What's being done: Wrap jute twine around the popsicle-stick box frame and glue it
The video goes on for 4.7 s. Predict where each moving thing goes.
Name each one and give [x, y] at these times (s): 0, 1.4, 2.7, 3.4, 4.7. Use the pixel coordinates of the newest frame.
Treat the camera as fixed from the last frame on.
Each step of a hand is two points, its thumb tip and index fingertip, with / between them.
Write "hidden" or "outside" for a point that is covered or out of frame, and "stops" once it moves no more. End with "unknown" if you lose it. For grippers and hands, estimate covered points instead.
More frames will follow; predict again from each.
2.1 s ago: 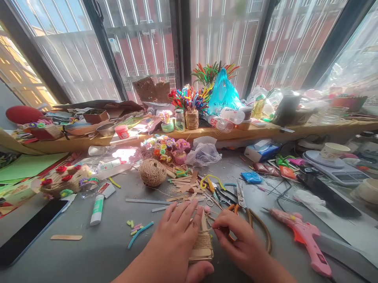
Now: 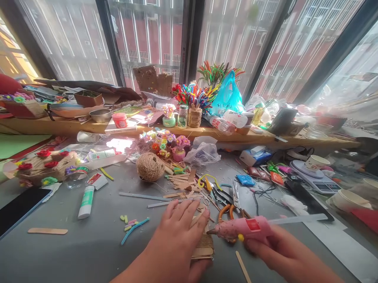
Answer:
pink hot glue gun: [251, 230] [250, 224] [291, 230] [295, 225] [295, 225]
left hand: [199, 260]/[211, 213] [197, 262]/[210, 214] [198, 261]/[212, 212] [194, 258]/[208, 213] [210, 263]/[193, 238]
right hand: [241, 238]/[223, 228] [240, 233]/[222, 226] [272, 220]/[267, 213] [218, 225]/[206, 222] [217, 230]/[215, 240]

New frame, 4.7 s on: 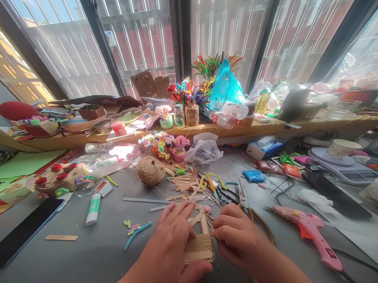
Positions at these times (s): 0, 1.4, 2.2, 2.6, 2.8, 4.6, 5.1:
popsicle-stick box frame with twine wrapping: [198, 241] [202, 239] [200, 237] [201, 237] [199, 235] [204, 235] [204, 235]
pink hot glue gun: [308, 227] [308, 227] [308, 227] [308, 227] [308, 227] [337, 240] [271, 241]
left hand: [210, 270]/[193, 243] [199, 278]/[186, 218] [208, 271]/[195, 205] [207, 271]/[197, 205] [206, 270]/[194, 205] [198, 259]/[209, 221] [201, 262]/[210, 222]
right hand: [217, 235]/[214, 246] [221, 233]/[212, 235] [222, 238]/[212, 241] [227, 236]/[218, 239] [224, 235]/[216, 239] [315, 246]/[307, 244] [253, 247]/[240, 229]

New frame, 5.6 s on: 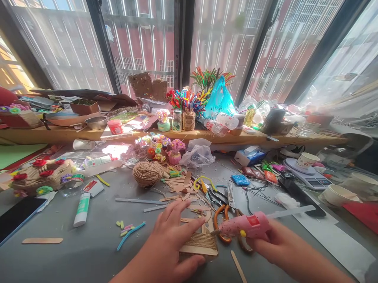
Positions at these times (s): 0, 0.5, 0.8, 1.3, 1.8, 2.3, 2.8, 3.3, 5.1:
popsicle-stick box frame with twine wrapping: [198, 234] [199, 234] [198, 234] [189, 234] [183, 235] [184, 235] [184, 235] [184, 235] [188, 236]
pink hot glue gun: [251, 226] [250, 226] [253, 227] [256, 224] [241, 229] [241, 229] [242, 230] [243, 231] hidden
left hand: [195, 260]/[205, 221] [193, 260]/[203, 221] [192, 261]/[203, 221] [187, 259]/[194, 222] [172, 257]/[180, 219] [172, 257]/[180, 219] [174, 257]/[182, 219] [171, 258]/[180, 220] [181, 259]/[188, 221]
right hand: [240, 242]/[222, 230] [243, 244]/[222, 229] [242, 242]/[224, 232] [239, 234]/[226, 221] [219, 242]/[207, 228] [220, 243]/[207, 230] [221, 244]/[207, 232] [222, 245]/[207, 235] unknown

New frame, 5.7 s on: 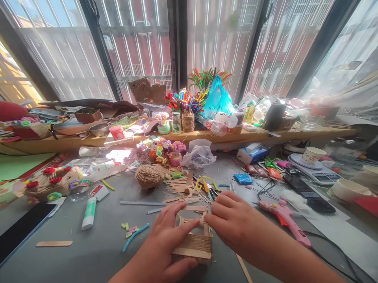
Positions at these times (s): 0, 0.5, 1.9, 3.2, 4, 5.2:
left hand: [192, 261]/[199, 222] [201, 269]/[189, 208] [202, 265]/[192, 220] [186, 265]/[171, 212] [185, 274]/[172, 213] [192, 271]/[193, 201]
right hand: [210, 224]/[209, 232] [221, 231]/[213, 235] [226, 232]/[222, 241] [223, 228]/[214, 228] [215, 229]/[206, 230] [214, 231]/[205, 236]

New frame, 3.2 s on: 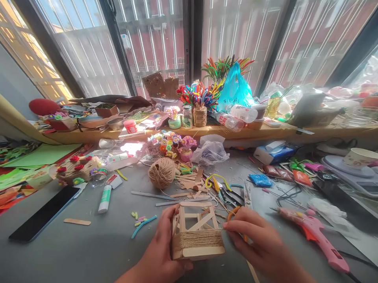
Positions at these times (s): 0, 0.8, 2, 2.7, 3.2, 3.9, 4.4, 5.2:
popsicle-stick box frame with twine wrapping: [197, 233] [197, 235] [200, 237] [194, 237] [192, 240] [199, 232] [198, 236] [203, 236]
left hand: [190, 262]/[178, 206] [188, 269]/[178, 208] [196, 269]/[200, 199] [177, 208]/[174, 187] [188, 238]/[186, 209] [196, 260]/[194, 197] [186, 274]/[180, 210] [212, 269]/[215, 203]
right hand: [233, 231]/[222, 230] [223, 230]/[212, 230] [221, 232]/[211, 237] [222, 234]/[214, 239] [220, 239]/[212, 242] [221, 233]/[213, 233] [224, 232]/[215, 236] [222, 265]/[214, 235]

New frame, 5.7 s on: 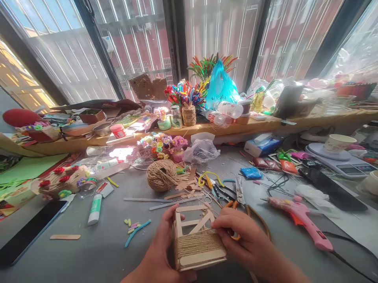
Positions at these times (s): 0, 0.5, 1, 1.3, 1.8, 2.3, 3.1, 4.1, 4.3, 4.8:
popsicle-stick box frame with twine wrapping: [198, 238] [188, 236] [187, 236] [189, 234] [197, 238] [187, 227] [183, 234] [190, 227] stops
left hand: [194, 277]/[177, 207] [183, 273]/[167, 209] [179, 269]/[183, 231] [189, 262]/[190, 226] [198, 263]/[203, 205] [184, 251]/[168, 200] [175, 268]/[165, 240] [196, 250]/[198, 211] [195, 250]/[199, 215] [195, 253]/[195, 201]
right hand: [219, 229]/[212, 234] [211, 275]/[207, 235] [209, 272]/[200, 232] [210, 270]/[201, 232] [207, 274]/[199, 238] [215, 231]/[205, 225] [206, 261]/[203, 235] [205, 252]/[200, 229] [202, 259]/[199, 228] [202, 253]/[200, 227]

